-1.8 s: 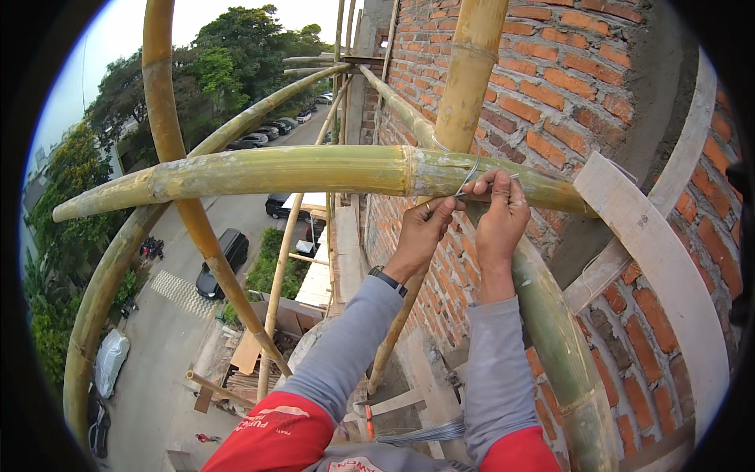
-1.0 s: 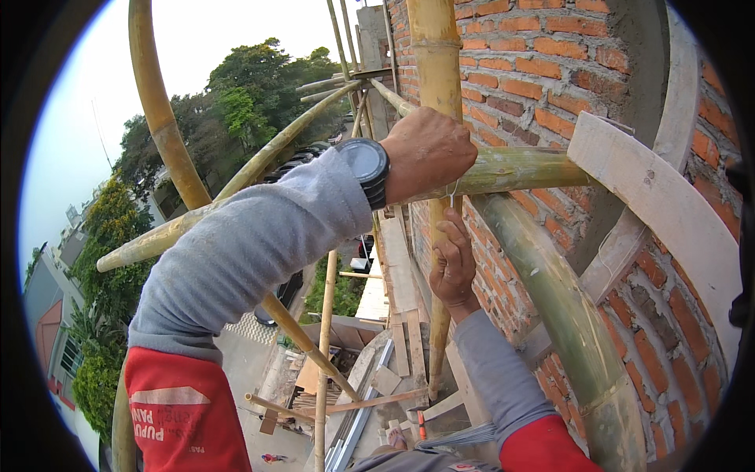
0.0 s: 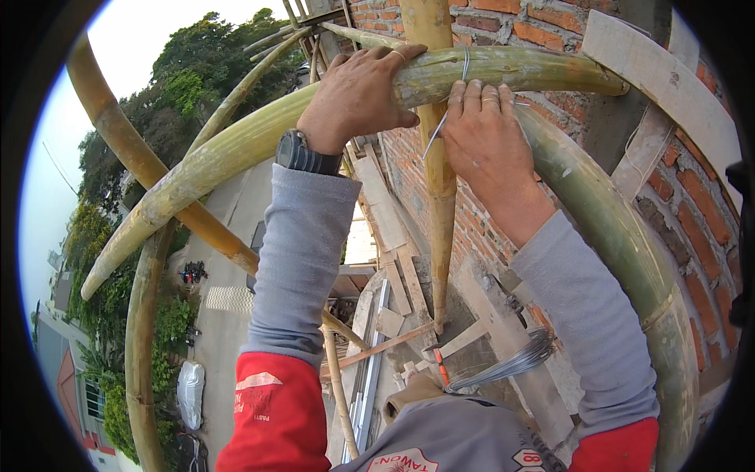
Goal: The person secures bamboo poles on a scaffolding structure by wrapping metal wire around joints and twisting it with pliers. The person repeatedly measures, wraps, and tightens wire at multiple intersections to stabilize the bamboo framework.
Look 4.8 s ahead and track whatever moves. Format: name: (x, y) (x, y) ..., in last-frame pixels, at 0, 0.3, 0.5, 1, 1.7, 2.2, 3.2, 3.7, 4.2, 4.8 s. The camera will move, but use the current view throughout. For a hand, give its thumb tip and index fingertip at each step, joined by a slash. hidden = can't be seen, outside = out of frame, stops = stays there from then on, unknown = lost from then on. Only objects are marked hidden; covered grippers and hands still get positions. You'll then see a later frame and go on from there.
silver tie wire: (465, 73) (468, 80) (466, 91) (458, 98) stops
long-handled steel pliers: (505, 291) (505, 291) (505, 291) (505, 291) (581, 308) (493, 236) (481, 168) (480, 175) (465, 187) (467, 185)
left hand: (411, 115)/(421, 45) (427, 110)/(418, 46) (430, 107)/(419, 42) (441, 101)/(470, 40) (444, 94)/(472, 53) (442, 96)/(465, 67) (441, 99)/(465, 68) (436, 100)/(460, 71) stops
right hand: (454, 119)/(463, 83) (451, 98)/(468, 98) (490, 99)/(449, 102) (534, 313)/(535, 310) (557, 307)/(566, 296) (487, 264)/(494, 251) (467, 184)/(472, 211) (471, 213)/(486, 194) (473, 200)/(478, 219) (465, 208)/(466, 213)

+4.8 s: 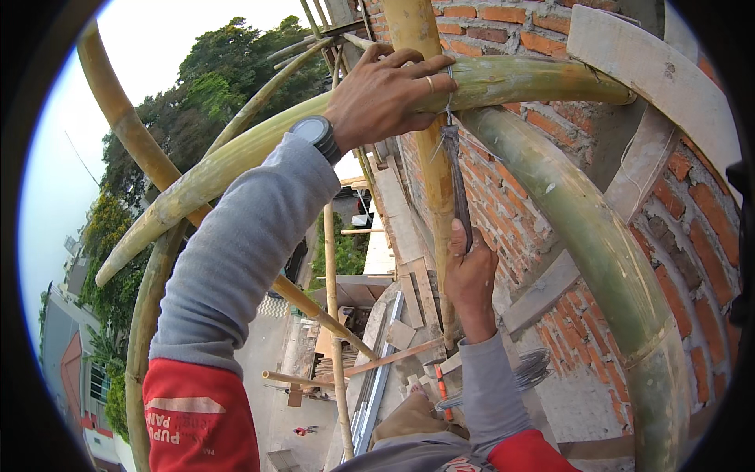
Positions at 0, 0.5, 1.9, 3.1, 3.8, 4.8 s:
long-handled steel pliers: (459, 201) (448, 200) (439, 183) (443, 186) (443, 244) (561, 336)
left hand: (430, 118)/(450, 87) (431, 119)/(451, 87) (419, 117)/(459, 56) (412, 115)/(454, 57) (391, 138)/(395, 138) (437, 134)/(437, 113)
right hand: (453, 224)/(458, 230) (437, 243)/(446, 226) (453, 227)/(413, 251) (433, 239)/(425, 257) (463, 297)/(431, 269) (547, 354)/(550, 356)

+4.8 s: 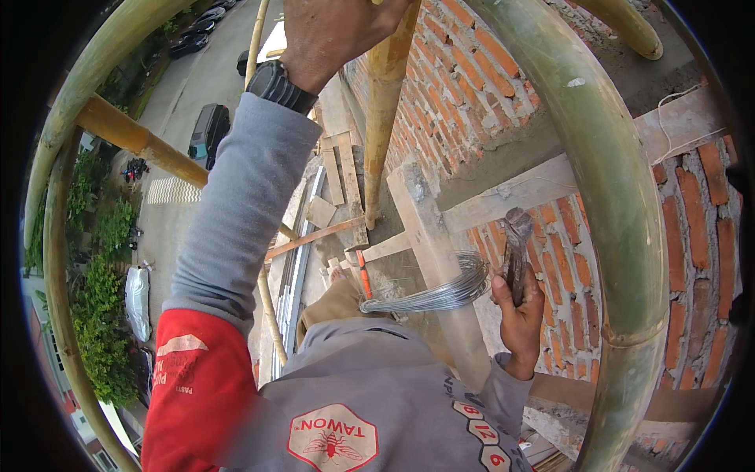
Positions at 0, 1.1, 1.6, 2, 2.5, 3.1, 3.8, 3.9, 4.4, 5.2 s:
long-handled steel pliers: (514, 257) (490, 258) (514, 293) (515, 283) (577, 267) (565, 289) (483, 265) (481, 248) (473, 219) (452, 227)
silver tie wire: hidden hidden hidden hidden (488, 291) (313, 213) (106, 72) hidden (111, 161) (215, 254)
left hand: outside (451, 286)/(448, 274) (467, 314)/(469, 299) (479, 304)/(475, 301) (455, 304)/(450, 315) (200, 266)/(215, 279) (88, 218)/(109, 214) (57, 233)/(73, 224) (110, 255)/(126, 248) (241, 276)/(234, 273)
right hand: (496, 274)/(497, 275) (478, 277)/(480, 279) (495, 284)/(490, 298) (498, 276)/(493, 291) (567, 259)/(553, 271) (566, 280)/(551, 287) (472, 251)/(469, 246) (468, 242)/(469, 240) (461, 200)/(466, 192) (364, 239)/(369, 198)

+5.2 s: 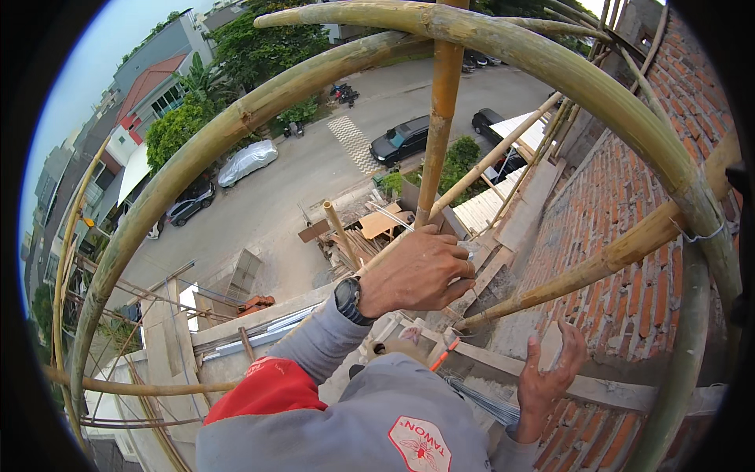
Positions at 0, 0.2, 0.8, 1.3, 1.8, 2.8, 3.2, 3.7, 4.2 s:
silver tie wire: (467, 254) (478, 236) (515, 266) (530, 281) (527, 277) (512, 235) (594, 173) hidden (732, 311)
left hand: (468, 285)/(459, 276) (501, 320)/(499, 309) (487, 214)/(460, 188) (516, 228)/(507, 203) (523, 236)/(516, 210) (498, 104)/(518, 103) unknown
right hand: (534, 343)/(561, 325) (500, 321)/(502, 302) (518, 336)/(520, 320) (529, 336)/(525, 320) (525, 337)/(519, 322) (502, 345)/(488, 337) (527, 336)/(514, 321) (580, 380)/(590, 352) (659, 362)/(662, 338)

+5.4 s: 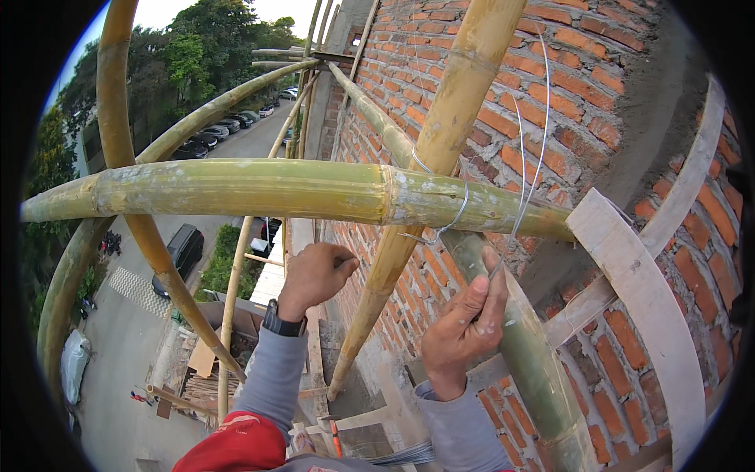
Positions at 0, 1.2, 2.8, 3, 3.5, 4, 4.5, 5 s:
silver tie wire: (523, 206) (418, 166) (429, 181) (408, 186) (418, 186) (429, 186) (449, 168) (447, 186)
left hand: (353, 263)/(347, 261) (396, 105)/(372, 122) (504, 53)/(494, 40) (476, 125)/(465, 113) (436, 117)/(429, 113) (540, 150)/(526, 140) (374, 143)/(390, 176) (384, 101)/(408, 127)
right hand: (481, 276)/(494, 247) (436, 220)/(447, 209) (432, 265)/(451, 216) (430, 264)/(452, 217) (419, 264)/(443, 220) (422, 252)/(437, 208) (455, 207)/(452, 222) (461, 222)/(452, 237)

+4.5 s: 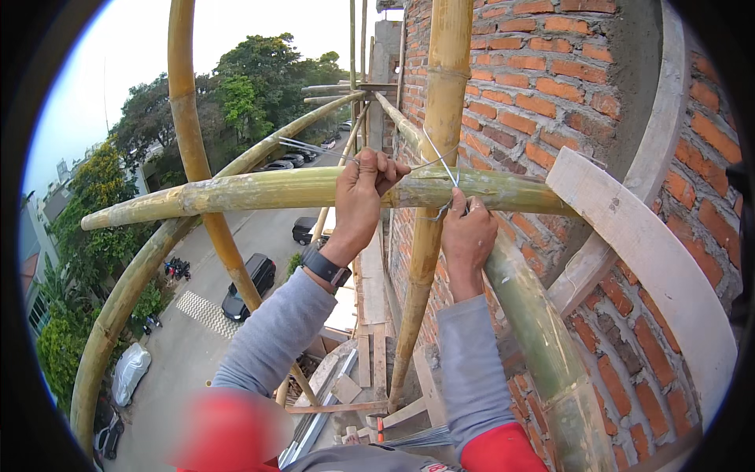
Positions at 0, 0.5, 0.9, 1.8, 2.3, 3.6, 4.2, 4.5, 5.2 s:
silver tie wire: (439, 158) (438, 171) (438, 177) (446, 202) (451, 213) (420, 181) (413, 188) (436, 181) (439, 185)
left hand: (370, 145)/(388, 167) (373, 118)/(399, 132) (392, 113)/(412, 134) (472, 153)/(477, 145) (514, 151)/(511, 146) (448, 239)/(462, 225) (420, 234)/(410, 203) (453, 232)/(447, 206) (434, 230)/(434, 207)
right hand: (457, 191)/(461, 206) (460, 201)/(462, 218) (466, 235)/(465, 254) (470, 270)/(472, 259) (470, 311)/(469, 299) (465, 282)/(455, 280) (486, 190)/(474, 186) (483, 206)/(469, 203) (445, 203)/(450, 210)

